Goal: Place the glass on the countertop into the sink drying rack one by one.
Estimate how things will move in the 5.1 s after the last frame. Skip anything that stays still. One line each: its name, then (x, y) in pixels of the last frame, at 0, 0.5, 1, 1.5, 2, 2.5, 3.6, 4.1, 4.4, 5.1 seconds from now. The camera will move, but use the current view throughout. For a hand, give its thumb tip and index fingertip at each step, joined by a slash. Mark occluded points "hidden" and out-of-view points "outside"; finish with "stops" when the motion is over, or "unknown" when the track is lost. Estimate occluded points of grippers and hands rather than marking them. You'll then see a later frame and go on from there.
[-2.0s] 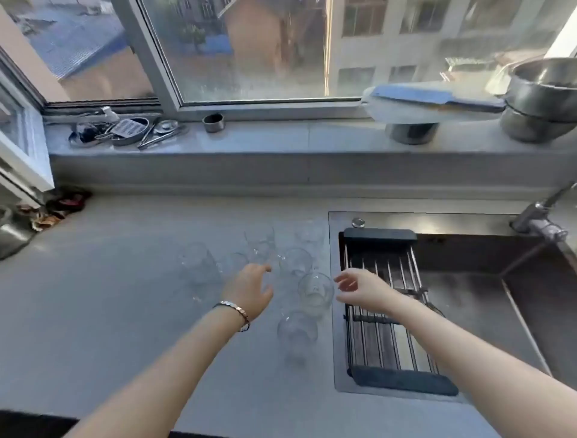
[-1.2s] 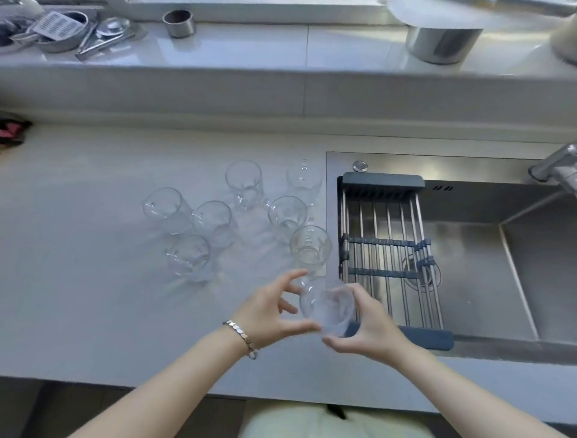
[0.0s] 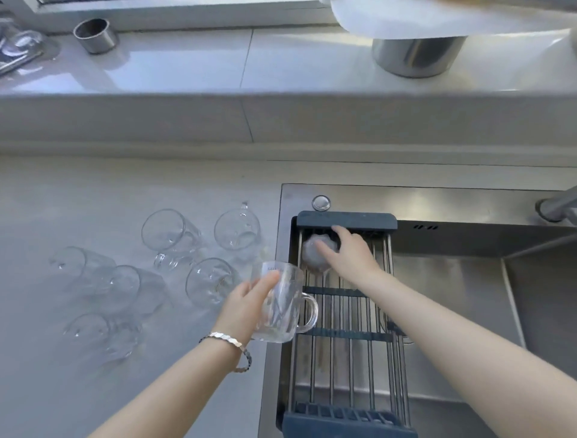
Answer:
clear glass mug: (278, 303) (381, 288) (362, 249) stops
clear glass mug: (238, 231) (238, 231) (238, 231) (238, 231) (264, 250) (330, 302) (328, 294) (322, 284) stops
clear glass mug: (212, 284) (212, 284) (212, 284) (212, 284) (216, 286) (231, 322) (364, 305) (360, 290) (370, 290) (370, 290)
clear glass mug: (170, 237) (170, 237) (170, 237) (170, 237) (170, 237) (170, 237) (170, 237) (170, 237) (170, 237) (276, 318)
frosted-base glass mug: (135, 291) (135, 291) (135, 291) (135, 291) (135, 291) (135, 291) (135, 291) (135, 291) (145, 294) (169, 301)
left hand: (284, 270)/(275, 280) (360, 252)/(362, 287) (305, 281)/(323, 244) (249, 297)/(222, 241) (230, 305)/(205, 259) (247, 352)/(222, 289) (325, 306)/(333, 271) (286, 313)/(289, 278) (166, 287)/(136, 242) (182, 317)/(168, 271)
right hand: (316, 241)/(333, 224) (367, 318)/(377, 262) (344, 261)/(372, 227) (302, 272)/(308, 235) (249, 277)/(274, 241) (319, 321)/(331, 282) (364, 324)/(365, 283) (347, 315)/(348, 283) (224, 273)/(229, 231) (252, 323)/(281, 288)

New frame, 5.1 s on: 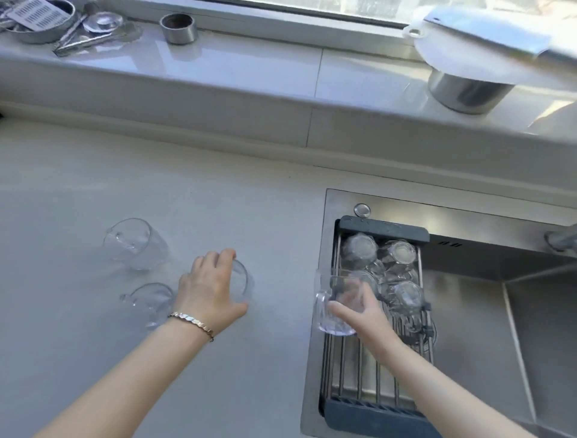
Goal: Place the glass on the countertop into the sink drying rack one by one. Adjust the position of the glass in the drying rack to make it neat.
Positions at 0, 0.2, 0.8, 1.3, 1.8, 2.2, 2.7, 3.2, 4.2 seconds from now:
clear glass mug: (339, 304) (396, 351) (373, 327) (374, 328) (375, 329) (368, 328) stops
frosted-base glass mug: (231, 280) (287, 311) (306, 355) (433, 384) (401, 337) (407, 333) stops
clear glass mug: (135, 244) (135, 244) (135, 244) (135, 244) (135, 244) (135, 244) (135, 244) (155, 249) (365, 370)
clear glass mug: (150, 305) (150, 305) (150, 305) (150, 305) (150, 305) (150, 305) (150, 301) (110, 306) (303, 374)
left hand: (246, 296)/(234, 252) (303, 329)/(288, 276) (326, 376)/(313, 314) (451, 364)/(405, 321) (368, 342)/(377, 301) (329, 330)/(333, 298) (161, 322)/(137, 276) (116, 325)/(86, 274) (331, 410)/(301, 336)
right hand: (321, 306)/(338, 279) (387, 348)/(408, 337) (375, 316)/(392, 302) (421, 420)/(445, 356) (402, 355)/(408, 315) (378, 356)/(374, 330) (177, 289)/(183, 253) (132, 278)/(158, 241) (351, 386)/(375, 351)

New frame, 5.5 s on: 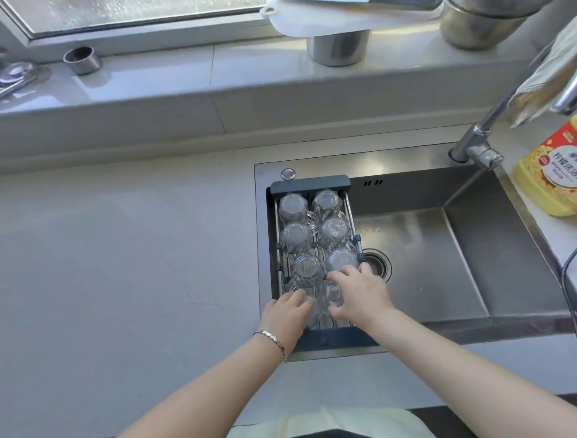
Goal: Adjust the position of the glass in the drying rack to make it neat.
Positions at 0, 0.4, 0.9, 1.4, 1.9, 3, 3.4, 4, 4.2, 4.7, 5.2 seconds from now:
clear glass mug: (326, 204) (326, 204) (326, 204) (325, 202) (338, 186) (324, 204) stops
left hand: (300, 319)/(312, 293) (294, 316)/(315, 297) (298, 297)/(314, 288) (281, 207)/(302, 183) (295, 213)/(299, 194) (291, 221)/(296, 191) (308, 245)/(311, 219) (301, 244)/(304, 224) (301, 247)/(305, 224) (300, 243)/(301, 218) (303, 252)/(309, 228)
right hand: (327, 303)/(329, 273) (333, 308)/(332, 278) (345, 301)/(337, 282) (306, 202)/(342, 193) (324, 194)/(343, 170) (316, 210)/(335, 196) (322, 235)/(341, 211) (336, 240)/(316, 212) (338, 235)/(310, 228) (320, 237)/(336, 213) (335, 230)/(347, 211)

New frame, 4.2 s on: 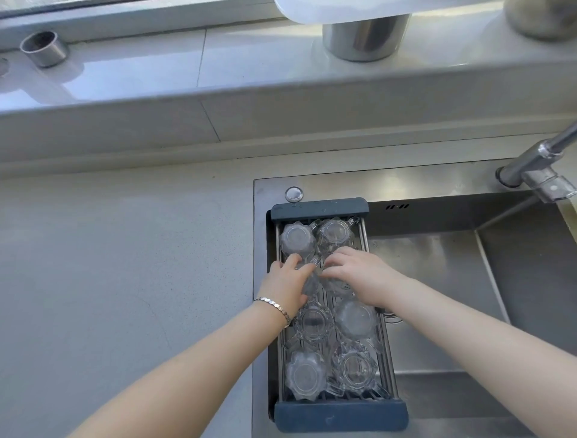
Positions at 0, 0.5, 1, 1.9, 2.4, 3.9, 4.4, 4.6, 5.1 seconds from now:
frosted-base glass mug: (354, 318) (354, 318) (354, 318) (390, 322) (384, 337) (346, 321) stops
clear glass mug: (355, 367) (355, 367) (355, 367) (355, 367) (355, 367) (355, 367) (353, 362) (379, 374) (349, 367)
left hand: (305, 292)/(312, 260) (305, 286)/(307, 253) (308, 304)/(317, 272) (322, 319)/(297, 285) (306, 313)/(277, 299) (302, 349)/(314, 316) (296, 387)/(318, 352) (317, 390)/(304, 349) (319, 384)/(298, 343)
right hand: (352, 280)/(317, 268) (329, 282)/(350, 248) (349, 279)/(364, 251) (390, 353)/(394, 290) (413, 387)/(372, 328) (354, 348)/(374, 315) (335, 379)/(361, 334) (370, 411)/(381, 334) (356, 396)/(332, 346)

